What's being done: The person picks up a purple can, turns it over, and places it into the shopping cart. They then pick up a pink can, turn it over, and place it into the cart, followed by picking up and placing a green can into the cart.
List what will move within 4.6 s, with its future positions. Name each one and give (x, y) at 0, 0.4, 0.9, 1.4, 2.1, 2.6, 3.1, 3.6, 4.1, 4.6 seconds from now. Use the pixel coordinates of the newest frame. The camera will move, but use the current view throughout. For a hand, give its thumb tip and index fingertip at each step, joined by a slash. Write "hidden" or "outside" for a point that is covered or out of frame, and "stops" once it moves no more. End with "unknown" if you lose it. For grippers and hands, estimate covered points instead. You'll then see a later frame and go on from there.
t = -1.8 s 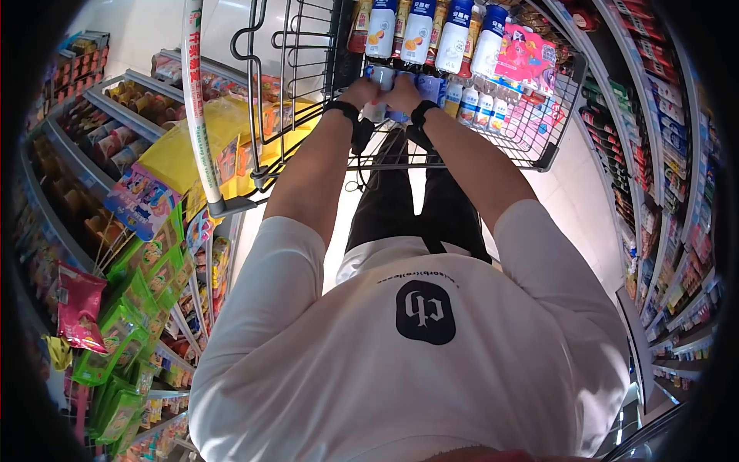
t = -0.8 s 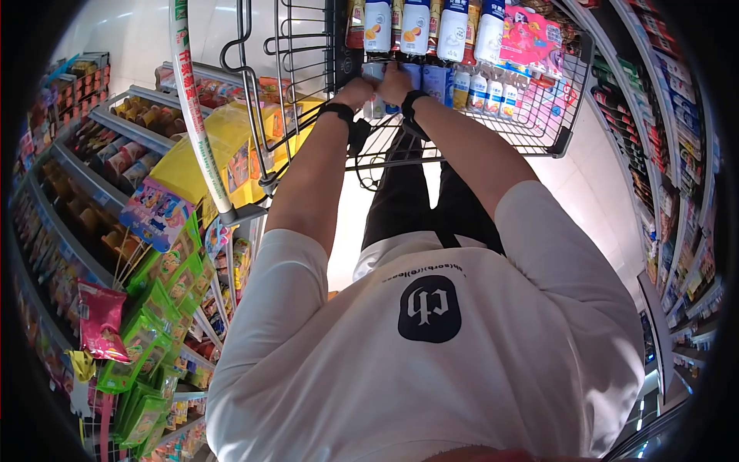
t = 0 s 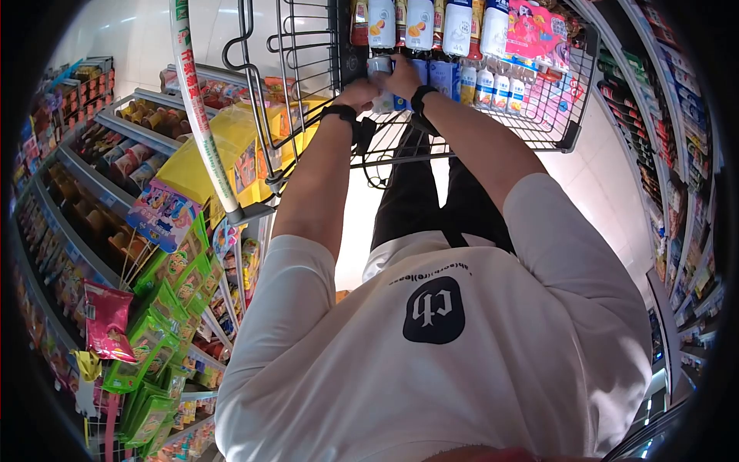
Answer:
wire shopping cart: (402, 67) (402, 67) (402, 67) (402, 67) (441, 61) (495, 79) (483, 62) (461, 36) (408, 11) outside
white and pink drink can: (381, 83) (388, 86) (402, 88) (404, 87) (312, 8) stops
left hand: (381, 93)/(382, 90) (389, 90)/(386, 90) (401, 92)/(399, 92) (396, 87)/(395, 87) (414, 107)/(403, 99) (502, 161)/(486, 140) (503, 146)/(487, 135) (495, 134)/(475, 128) (460, 105)/(437, 97) (421, 74)/(400, 72)
right hand: (373, 77)/(392, 60) (383, 75)/(396, 66) (400, 78)/(419, 68) (411, 87)/(424, 78) (561, 189)/(558, 188) (575, 235)/(572, 238) (597, 232)/(593, 233) (610, 221)/(605, 218) (606, 215)/(602, 212) (609, 223)/(606, 221)

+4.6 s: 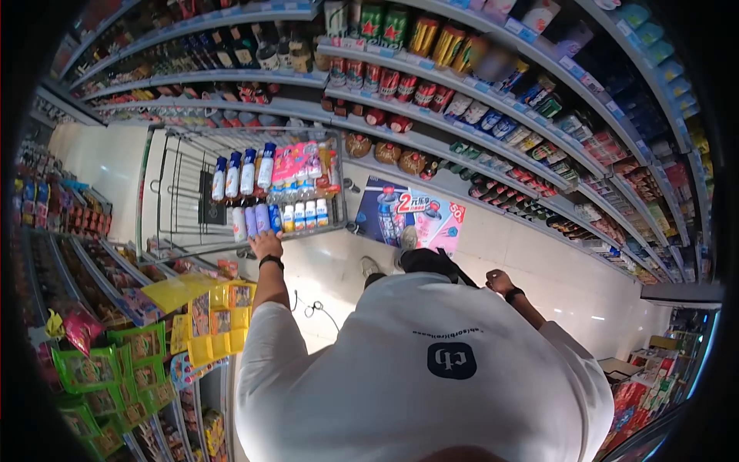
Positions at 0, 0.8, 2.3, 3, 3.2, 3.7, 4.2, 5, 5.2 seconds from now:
wire shopping cart: (245, 185) (223, 181) stops
pink and blue RIO can: outside outside outside (442, 2) (448, 4) (455, 9) (451, 13) (424, 24) (413, 23)
left hand: (279, 233)/(271, 235) (396, 142)/(390, 137) outside outside outside outside (446, 0)/outside (431, 26)/(418, 16) (406, 19)/(393, 13)
right hand: (486, 275)/(485, 277) (524, 132)/(524, 125) (530, 1)/outside outside outside (481, 5)/outside (481, 6)/outside (448, 13)/(435, 5) (432, 6)/(414, 5)

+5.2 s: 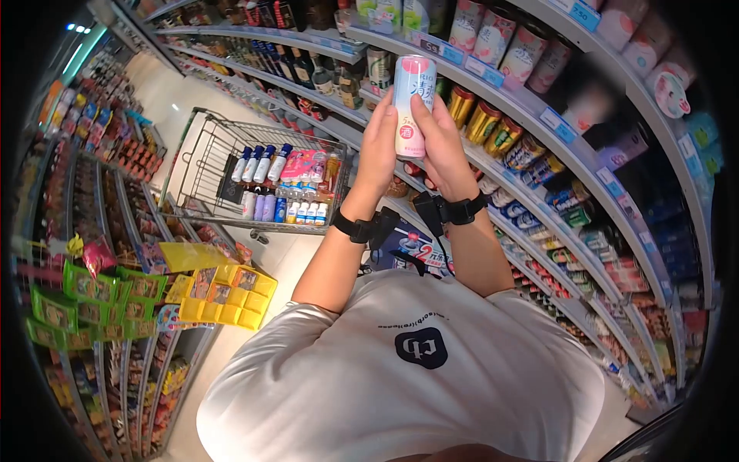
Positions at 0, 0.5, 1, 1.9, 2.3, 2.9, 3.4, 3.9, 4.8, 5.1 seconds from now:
pink and blue RIO can: (413, 105) (361, 141) (257, 173) (197, 219) (200, 195) (239, 182) (251, 197) (260, 207) stops
left hand: (389, 108)/(391, 93) (347, 150)/(347, 134) (265, 195)/(241, 167) (177, 218)/(193, 219) (186, 192)/(200, 195) (238, 191)/(238, 188) (248, 203)/(248, 207) (256, 209)/(258, 212) (244, 197)/(246, 204) (244, 196)/(246, 203)
right hand: (416, 97)/(406, 89) (361, 140)/(359, 114) (261, 186)/(258, 146) (191, 202)/(197, 204) (195, 180)/(200, 181) (235, 184)/(239, 184) (249, 198)/(254, 196) (255, 205)/(265, 209) (269, 213)/(276, 212) (281, 208)/(284, 212)

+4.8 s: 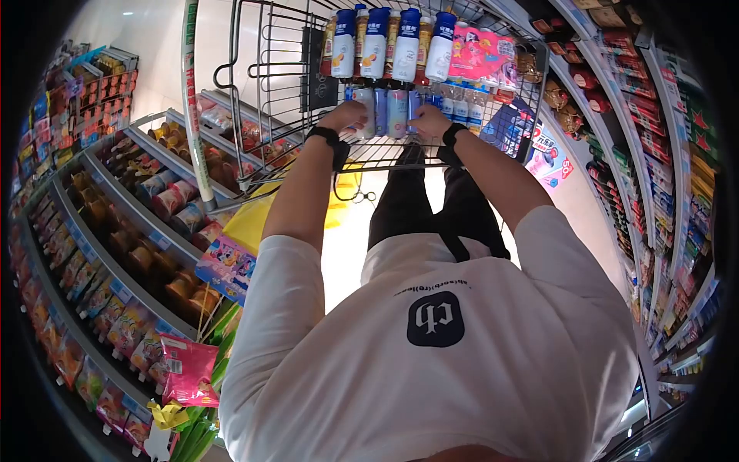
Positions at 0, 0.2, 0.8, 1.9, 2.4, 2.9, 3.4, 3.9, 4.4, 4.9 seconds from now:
left hand: (369, 108)/(368, 114) (369, 107)/(367, 113) (409, 142)/(404, 134) (461, 159)/(448, 169) (509, 159)/(504, 164) (504, 146)/(501, 152) (597, 165)/(591, 167) unknown
right hand: (409, 123)/(417, 117) (442, 123)/(445, 127) (540, 165)/(537, 158) (571, 227)/(570, 222) (601, 244)/(598, 247) (606, 244)/(604, 241) (668, 244)/(669, 237) unknown

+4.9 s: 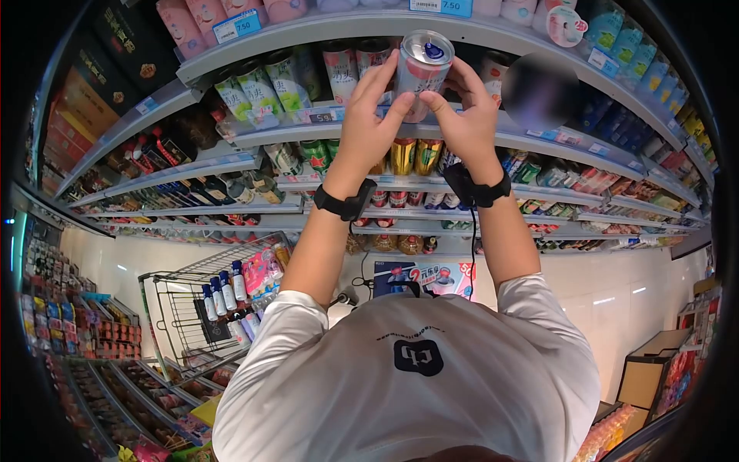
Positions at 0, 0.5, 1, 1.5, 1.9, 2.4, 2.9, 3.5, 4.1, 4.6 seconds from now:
pink and blue RIO can: (421, 76) (389, 125) (395, 139) (377, 145) (381, 151) (353, 159) (353, 165) (292, 211) (271, 246) (216, 300)
left hand: (413, 96)/(395, 54) (376, 131)/(373, 119) (367, 156)/(356, 137) (343, 161)/(349, 140) (343, 168)/(342, 149) (328, 174)/(325, 156) (329, 186)/(318, 162) (291, 221)/(276, 211) (280, 256)/(252, 250) (230, 317)/(195, 312)
right hand: (421, 92)/(444, 55) (406, 128)/(386, 122) (400, 139)/(380, 129) (374, 150)/(359, 139) (374, 150)/(354, 144) (338, 162)/(343, 138) (337, 172)/(331, 157) (292, 205)/(279, 191) (272, 252)/(256, 221) (222, 318)/(192, 280)

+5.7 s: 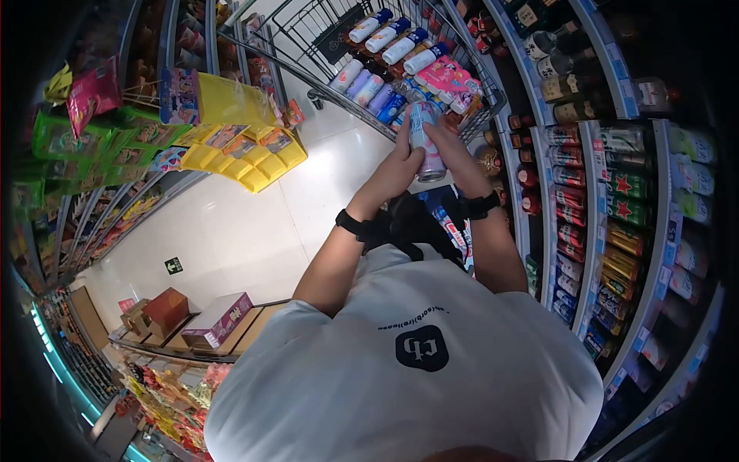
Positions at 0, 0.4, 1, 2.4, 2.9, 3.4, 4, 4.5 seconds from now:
pink and blue RIO can: (426, 141) (419, 104) (386, 79) (370, 92) stops
left hand: (423, 148)/(409, 114) (424, 121)/(412, 88) (389, 89)/(381, 83) (351, 81)/(349, 85) (335, 55)/(335, 58) (364, 91)/(365, 91) (352, 195)/(348, 194) (471, 172)/(468, 171)
right hand: (426, 125)/(420, 124) (421, 101)/(417, 105) (381, 75)/(383, 80) (385, 94)/(383, 101) (412, 97)/(411, 102) (452, 170)/(452, 169) (466, 305)/(462, 310) (504, 290)/(502, 289)

